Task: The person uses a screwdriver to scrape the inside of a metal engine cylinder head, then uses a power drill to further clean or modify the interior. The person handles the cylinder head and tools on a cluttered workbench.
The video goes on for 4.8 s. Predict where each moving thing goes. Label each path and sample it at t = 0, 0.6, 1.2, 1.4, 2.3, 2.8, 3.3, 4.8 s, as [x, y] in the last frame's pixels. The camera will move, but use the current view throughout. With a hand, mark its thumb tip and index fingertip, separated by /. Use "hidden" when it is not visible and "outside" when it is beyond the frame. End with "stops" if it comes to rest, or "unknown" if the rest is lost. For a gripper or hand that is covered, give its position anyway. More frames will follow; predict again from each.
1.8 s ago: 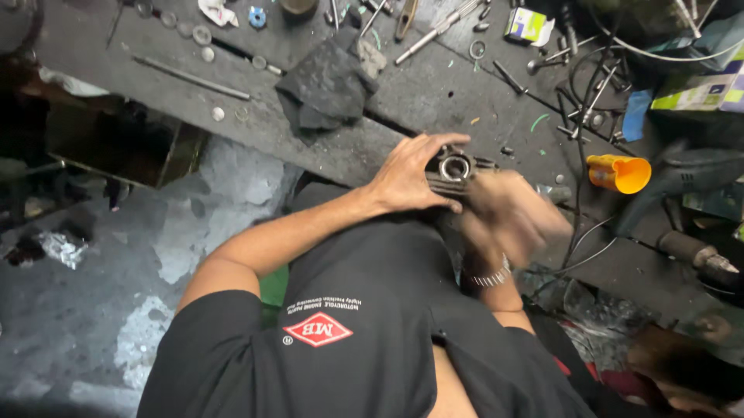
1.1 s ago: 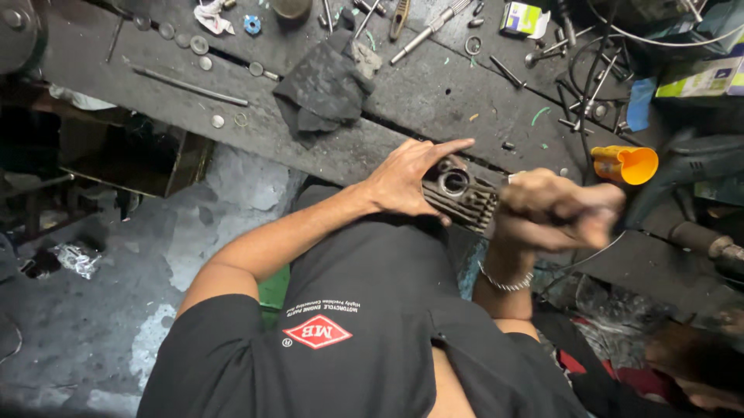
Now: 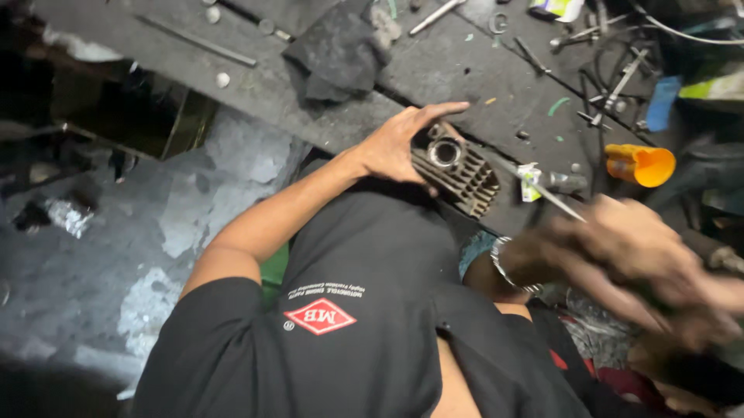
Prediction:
long screwdriver with dark green handle: [578, 217] [526, 188] [508, 160] [569, 210] [558, 172] [559, 190] [533, 180] [570, 220]
left hand: [434, 201]/[461, 108] [429, 202]/[462, 112] [427, 206]/[466, 120] [427, 207]/[463, 121] [426, 203]/[464, 114] [428, 209]/[471, 116] [433, 209]/[481, 122] [438, 214]/[491, 123]
right hand: [658, 315]/[607, 256] [666, 257]/[621, 223] [646, 237]/[628, 208] [659, 259]/[658, 236] [658, 236]/[615, 207] [663, 254]/[630, 219] [636, 257]/[616, 217] [638, 289]/[598, 250]

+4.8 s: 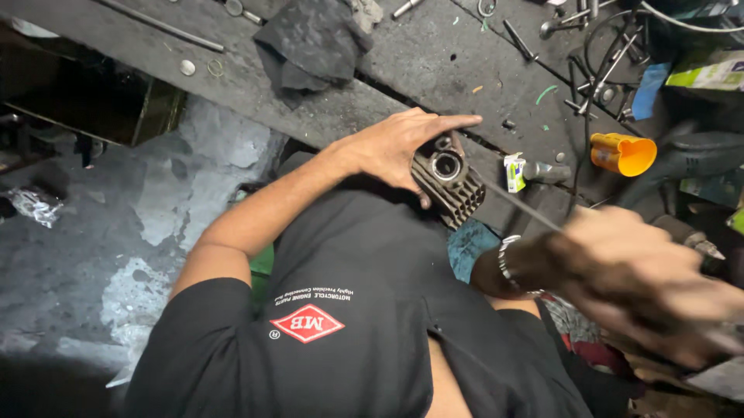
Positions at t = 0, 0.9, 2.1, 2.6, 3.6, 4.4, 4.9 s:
finned metal cylinder head: [448, 180] [460, 158] [464, 170] [465, 179] [468, 163] [470, 170] [481, 147]
long screwdriver with dark green handle: [558, 229] [578, 270] [510, 215] [499, 200] [495, 189] [530, 224] [557, 223]
left hand: [424, 214]/[477, 119] [443, 186]/[466, 102] [447, 202]/[472, 124] [447, 210]/[481, 138] [456, 195]/[474, 92] [448, 195]/[474, 105] [454, 186]/[474, 109]
right hand: [625, 302]/[585, 261] [670, 364]/[643, 326] [509, 246]/[510, 228] [528, 287]/[517, 258] [569, 281]/[569, 267] [598, 353]/[586, 311] [652, 332]/[619, 288]

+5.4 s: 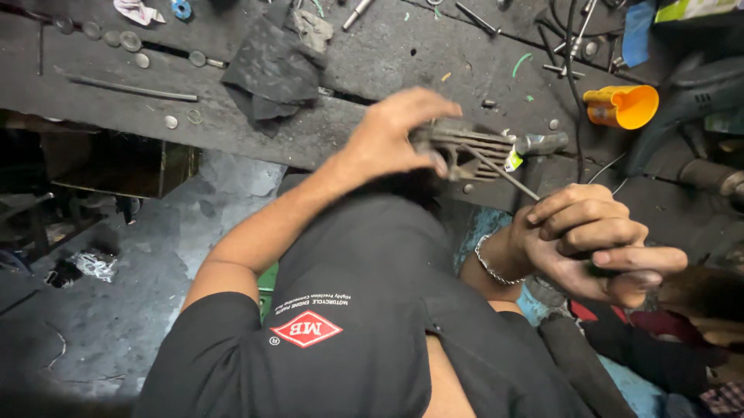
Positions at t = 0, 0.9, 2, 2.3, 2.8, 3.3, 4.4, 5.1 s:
finned metal cylinder head: [463, 154] [440, 150] [447, 148] stops
long screwdriver with dark green handle: [536, 199] [475, 181] [472, 186] [490, 181] [472, 191] [485, 190] [518, 147] [524, 146]
left hand: [442, 172]/[451, 111] [446, 183]/[447, 74] [451, 183]/[436, 78] [457, 182]/[436, 75] stops
right hand: [658, 287]/[614, 252] [583, 338]/[567, 284] [520, 263]/[489, 246] [560, 250]/[531, 245] [520, 245]/[506, 248] [537, 254]/[519, 251] [656, 150]/[610, 158] [672, 151]/[618, 153]

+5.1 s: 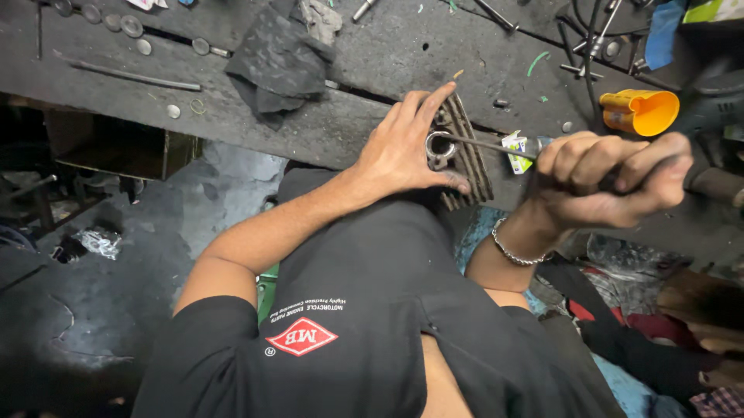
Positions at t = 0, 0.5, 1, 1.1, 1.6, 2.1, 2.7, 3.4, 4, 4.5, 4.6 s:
finned metal cylinder head: [453, 151] [454, 152] [455, 151] [452, 151] [454, 152] [453, 153] [452, 150] [447, 153] [492, 151] [482, 141] [483, 141]
long screwdriver with dark green handle: [534, 157] [533, 121] [543, 134] [543, 126] [536, 109] [577, 213] [565, 210] [467, 180] [594, 277] [599, 283] [549, 232]
left hand: [463, 192]/[446, 80] [465, 193]/[448, 81] [464, 192]/[448, 81] [463, 193]/[447, 82] [465, 194]/[450, 80] [466, 193]/[451, 83] [464, 191]/[452, 83] [464, 187]/[446, 81] [472, 177]/[486, 116] [468, 168]/[471, 103] [471, 169]/[471, 104]
right hand: [689, 173]/[632, 170] [668, 75]/[627, 94] [703, 110]/[652, 125] [698, 90]/[649, 107] [676, 43]/[629, 71] [713, 296]/[695, 254] [706, 289]/[627, 254] [518, 197]/[505, 202] [636, 324]/[629, 292] [635, 342]/[625, 299] [600, 287]/[586, 244]

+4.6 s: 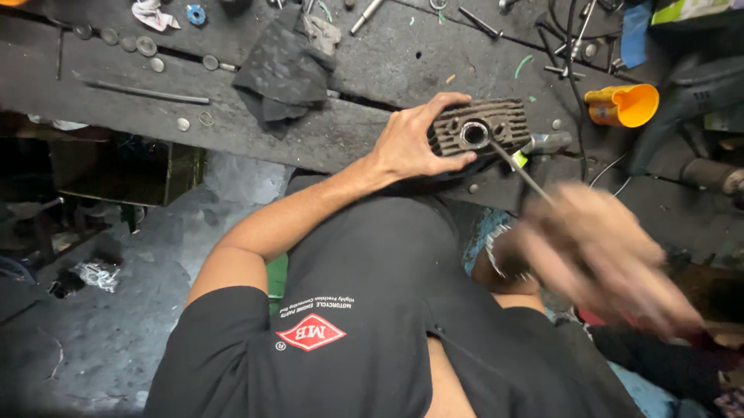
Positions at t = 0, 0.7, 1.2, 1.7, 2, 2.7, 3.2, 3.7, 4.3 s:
finned metal cylinder head: [478, 131] [483, 129] [469, 172] [440, 117] [439, 115] [450, 110] stops
long screwdriver with dark green handle: [549, 201] [573, 229] [576, 215] [579, 203] [481, 131] [503, 104] [511, 98] [513, 73] [495, 93]
left hand: [468, 159]/[464, 98] [473, 160]/[469, 96] [472, 195]/[492, 133] [402, 81]/[366, 40] [410, 147]/[398, 65] [422, 173]/[424, 75] [424, 173]/[425, 73] [423, 171]/[423, 70] [424, 172]/[416, 70]
right hand: [603, 247]/[585, 208] [612, 257]/[602, 223] [527, 152]/[529, 133] [704, 298]/[659, 247] [535, 139]/[533, 149] [614, 94]/[569, 101] [634, 60]/[587, 75] [635, 22]/[586, 41] [570, 46]/[545, 69]

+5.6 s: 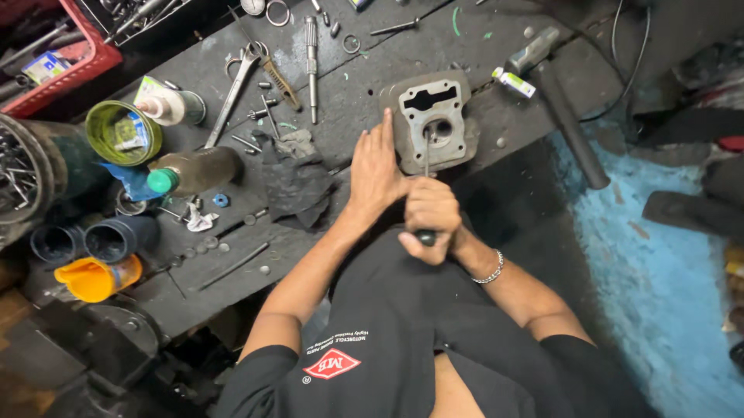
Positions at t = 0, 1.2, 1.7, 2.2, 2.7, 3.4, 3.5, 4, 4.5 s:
finned metal cylinder head: [429, 122] [426, 121] [428, 117] [424, 96] [427, 100] stops
long screwdriver with dark green handle: [427, 180] [405, 186] [423, 174] [477, 139] [477, 108] outside outside hidden hidden
dark grey rag: [298, 186] [298, 186] [298, 186] [298, 186] [298, 186] [298, 186] [298, 186] [304, 180] [318, 205]
left hand: [422, 180]/[381, 118] [427, 173]/[383, 114] [424, 175]/[382, 112] [444, 144]/[381, 120] [444, 153]/[381, 119] [432, 160]/[387, 125] [427, 156]/[384, 124] [336, 176]/[312, 168] [269, 222]/[251, 215]
right hand: [404, 233]/[415, 230] [381, 237]/[395, 234] [414, 230]/[425, 224] [477, 195]/[485, 188] [478, 107]/[473, 101] outside outside outside [495, 61]/[491, 54]

